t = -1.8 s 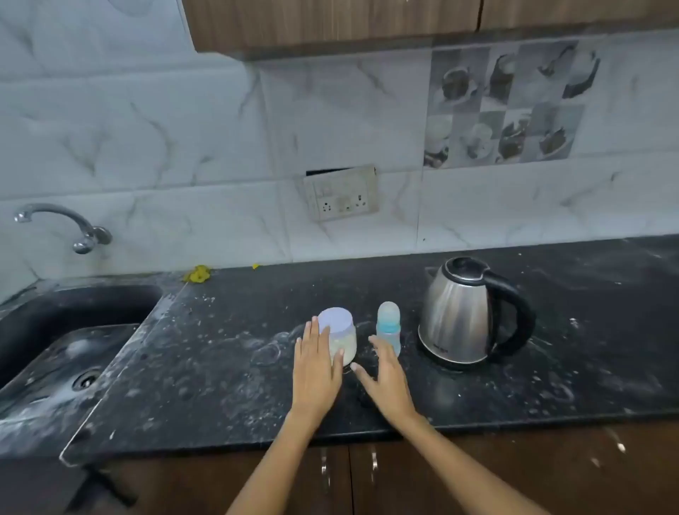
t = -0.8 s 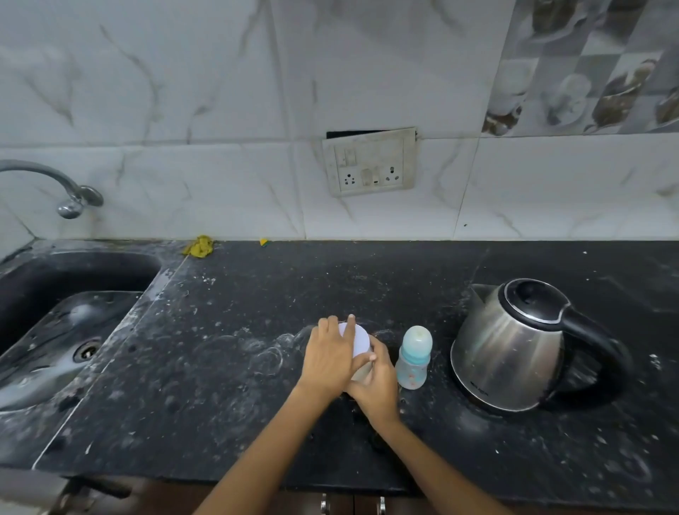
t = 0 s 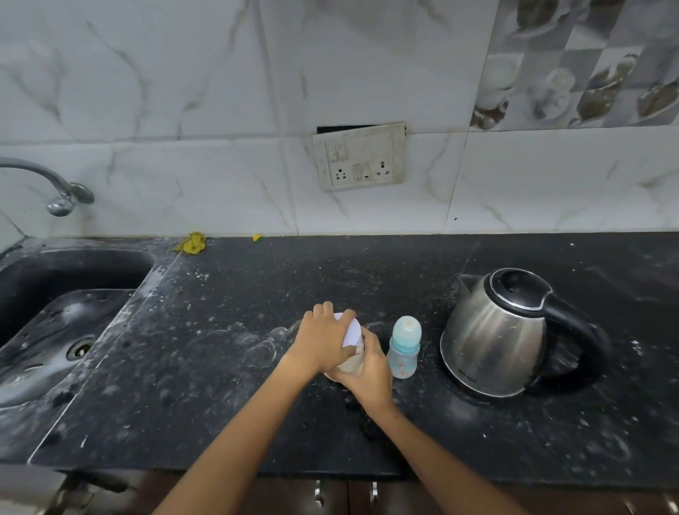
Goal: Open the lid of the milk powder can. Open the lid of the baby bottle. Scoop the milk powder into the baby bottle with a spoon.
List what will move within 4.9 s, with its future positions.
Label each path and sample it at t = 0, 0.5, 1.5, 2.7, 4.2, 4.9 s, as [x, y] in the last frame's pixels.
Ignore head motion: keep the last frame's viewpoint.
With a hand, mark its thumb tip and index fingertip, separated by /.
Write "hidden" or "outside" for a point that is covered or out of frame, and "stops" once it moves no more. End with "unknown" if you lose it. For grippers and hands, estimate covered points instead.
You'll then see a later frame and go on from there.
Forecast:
clear milk powder jar: [347, 360] [344, 351] [343, 347] stops
round lavender jar lid: [345, 330] [317, 335] [335, 418] stops
printed baby bottle: [402, 361] [402, 361] [405, 362] [414, 354] [414, 347] [386, 331]
blue baby bottle cap with clear dome: [405, 334] [405, 334] [406, 332] [394, 335] [394, 422] [394, 422]
left hand: [358, 343]/[349, 310] [342, 347]/[306, 313] [387, 376]/[377, 347] [410, 343]/[393, 318] [406, 421]/[396, 385] [360, 367]/[335, 326]
right hand: [319, 371]/[352, 332] [322, 378]/[360, 330] [388, 364]/[413, 340] [388, 358]/[409, 345] [414, 362]/[413, 345] [353, 338]/[344, 331]

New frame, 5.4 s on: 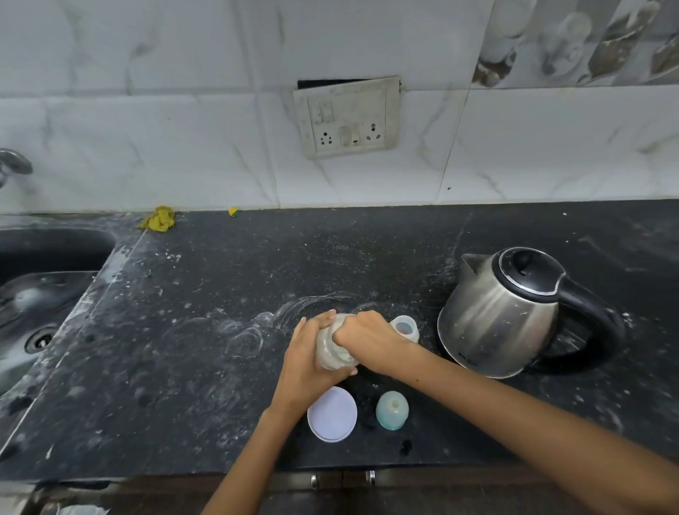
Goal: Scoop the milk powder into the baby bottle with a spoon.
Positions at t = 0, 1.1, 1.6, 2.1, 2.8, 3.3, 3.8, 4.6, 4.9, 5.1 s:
printed baby bottle: [403, 333] [403, 333] [403, 333] [403, 333] [403, 333] [425, 336] [425, 329] [434, 335] stops
small light blue measuring scoop: hidden [331, 337] [335, 348] [349, 331] [381, 320] [437, 320] [437, 325] [435, 331] stops
left hand: [359, 371]/[338, 319] [355, 372]/[333, 323] [357, 371]/[333, 322] [353, 369]/[328, 322] [367, 346]/[323, 305] [420, 352]/[393, 308] [415, 346]/[405, 312] [427, 355]/[418, 320] stops
right hand: [358, 333]/[356, 345] [367, 339]/[357, 340] [355, 346]/[342, 353] [370, 331]/[370, 325] [404, 329]/[403, 322] [459, 332]/[458, 328] [458, 336]/[458, 330] [449, 332]/[445, 331] [451, 350]/[433, 334] [460, 346]/[433, 334]

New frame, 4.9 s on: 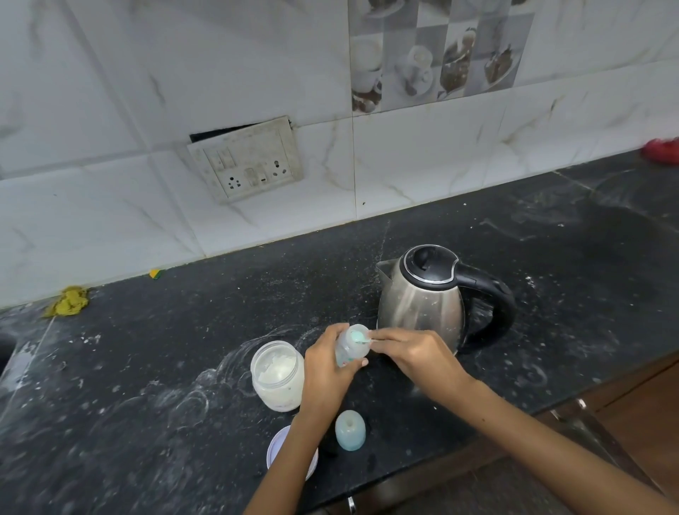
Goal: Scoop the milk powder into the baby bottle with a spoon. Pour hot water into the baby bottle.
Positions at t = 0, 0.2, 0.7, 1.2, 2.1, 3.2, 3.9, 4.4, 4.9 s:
printed baby bottle: [351, 346] [353, 348] [358, 349] [361, 346] [359, 343] [347, 364] [347, 364] [351, 370] [372, 345]
small light blue measuring scoop: [363, 339] [362, 340] [366, 344] [371, 337] [373, 330] [342, 331] [279, 367] hidden hidden
left hand: [367, 360]/[353, 330] [369, 364]/[355, 331] [370, 365]/[357, 332] [374, 363]/[359, 329] [374, 359]/[355, 327] [326, 384]/[310, 363] [277, 396]/[263, 379] [375, 384]/[345, 345] [385, 349]/[360, 325]
right hand: [384, 355]/[364, 344] [388, 349]/[365, 345] [392, 357]/[373, 354] [388, 334]/[378, 332] [392, 328]/[386, 322] [362, 329]/[362, 323] [282, 351]/[278, 349] [405, 346]/[402, 344] [472, 296]/[485, 268]

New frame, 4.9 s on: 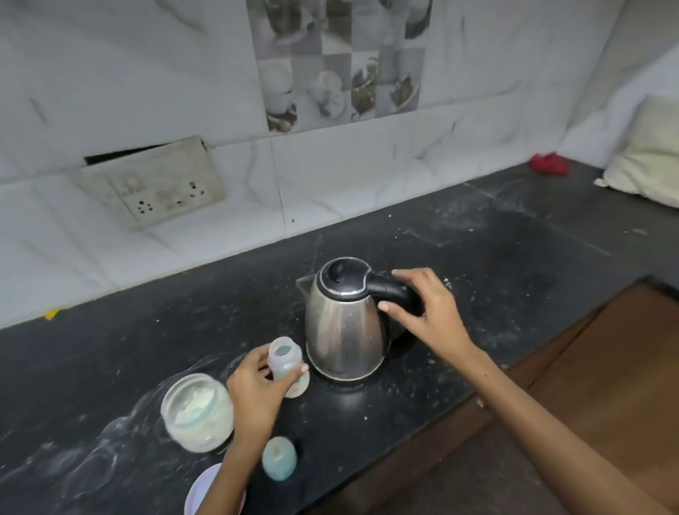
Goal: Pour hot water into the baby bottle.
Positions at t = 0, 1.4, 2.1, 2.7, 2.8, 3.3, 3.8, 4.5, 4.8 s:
printed baby bottle: [287, 366] [308, 349] [305, 358] [305, 360] [305, 361] [308, 365] [311, 368] [320, 363] [309, 367]
steel electric kettle with black handle: [349, 319] [384, 312] [386, 311] [387, 312] [388, 312] [388, 313] [391, 316] [386, 317] [372, 319]
left hand: [307, 368]/[281, 346] [318, 366]/[298, 334] [317, 378]/[297, 345] [315, 379]/[298, 346] [315, 379]/[298, 346] [319, 382]/[300, 349] [321, 386]/[302, 352] [329, 373]/[301, 349] [311, 376]/[288, 353]
right hand: [382, 305]/[393, 277] [369, 288]/[361, 260] [362, 294]/[351, 264] [365, 294]/[353, 265] [365, 294]/[353, 265] [365, 294]/[352, 266] [367, 300]/[353, 271] [388, 287]/[380, 254] [392, 296]/[393, 263]

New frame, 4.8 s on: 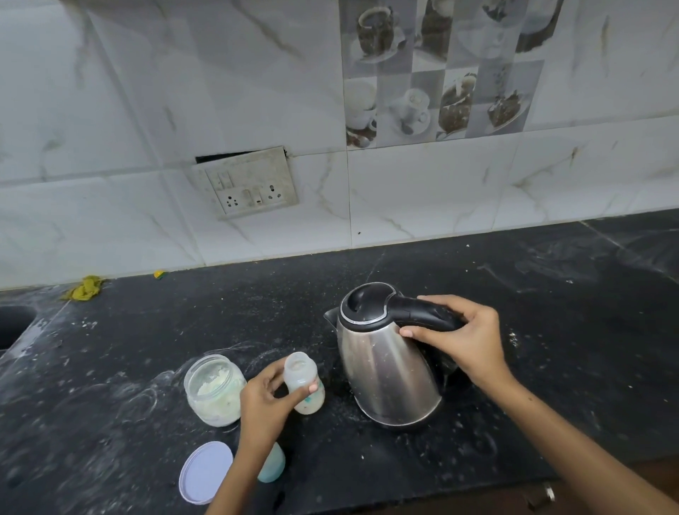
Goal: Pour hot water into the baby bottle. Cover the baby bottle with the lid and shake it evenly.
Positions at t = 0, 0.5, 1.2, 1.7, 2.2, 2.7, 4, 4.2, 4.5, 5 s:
printed baby bottle: [303, 383] [299, 384] [209, 434] [154, 445] [181, 417] [206, 414] [239, 405] [237, 395] [245, 405] [262, 409]
blue baby bottle cap with clear dome: [272, 463] [272, 463] [272, 463] [272, 446] [250, 347] [225, 343] [251, 339] [244, 329] [257, 333] [267, 345]
steel electric kettle with black handle: [389, 354] [372, 353] [362, 354] stops
left hand: [313, 392]/[299, 362] [312, 393]/[294, 362] [228, 440]/[205, 404] [143, 445]/[161, 393] [150, 399]/[216, 357] [183, 394]/[234, 345] [236, 383]/[243, 334] [226, 371]/[242, 338] [232, 373]/[254, 337] [267, 382]/[262, 343]
right hand: [405, 336]/[418, 300] [394, 349]/[413, 320] [296, 426]/[299, 415] [251, 475]/[266, 421] [229, 358]/[255, 317] [212, 369]/[218, 312] [228, 358]/[255, 326] [233, 402]/[261, 351] [238, 397]/[254, 355] [248, 408]/[268, 362]

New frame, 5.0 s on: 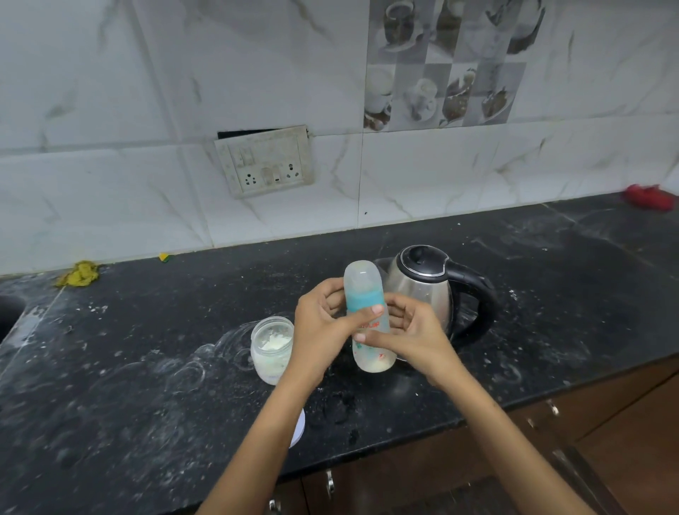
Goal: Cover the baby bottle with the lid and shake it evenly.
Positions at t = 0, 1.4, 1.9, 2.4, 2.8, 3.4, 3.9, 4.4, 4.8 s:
printed baby bottle: [371, 338] [387, 358] [401, 360] [414, 362] [403, 406] [403, 372] [410, 368] [404, 380] [408, 374]
blue baby bottle cap with clear dome: [364, 287] [414, 307] [442, 332] [459, 326] [433, 359] [447, 337] [451, 327] [440, 336] [445, 330]
left hand: [382, 311]/[361, 284] [356, 331]/[354, 296] [373, 425]/[365, 387] [383, 428]/[370, 388] [383, 432]/[363, 385] [384, 428]/[367, 386] stops
right hand: [357, 339]/[364, 302] [389, 351]/[423, 273] [409, 353]/[432, 308] [420, 356]/[438, 308] [410, 388]/[420, 328] [411, 362]/[422, 317] [415, 358]/[430, 308] [408, 364]/[422, 317] [412, 356]/[426, 309]

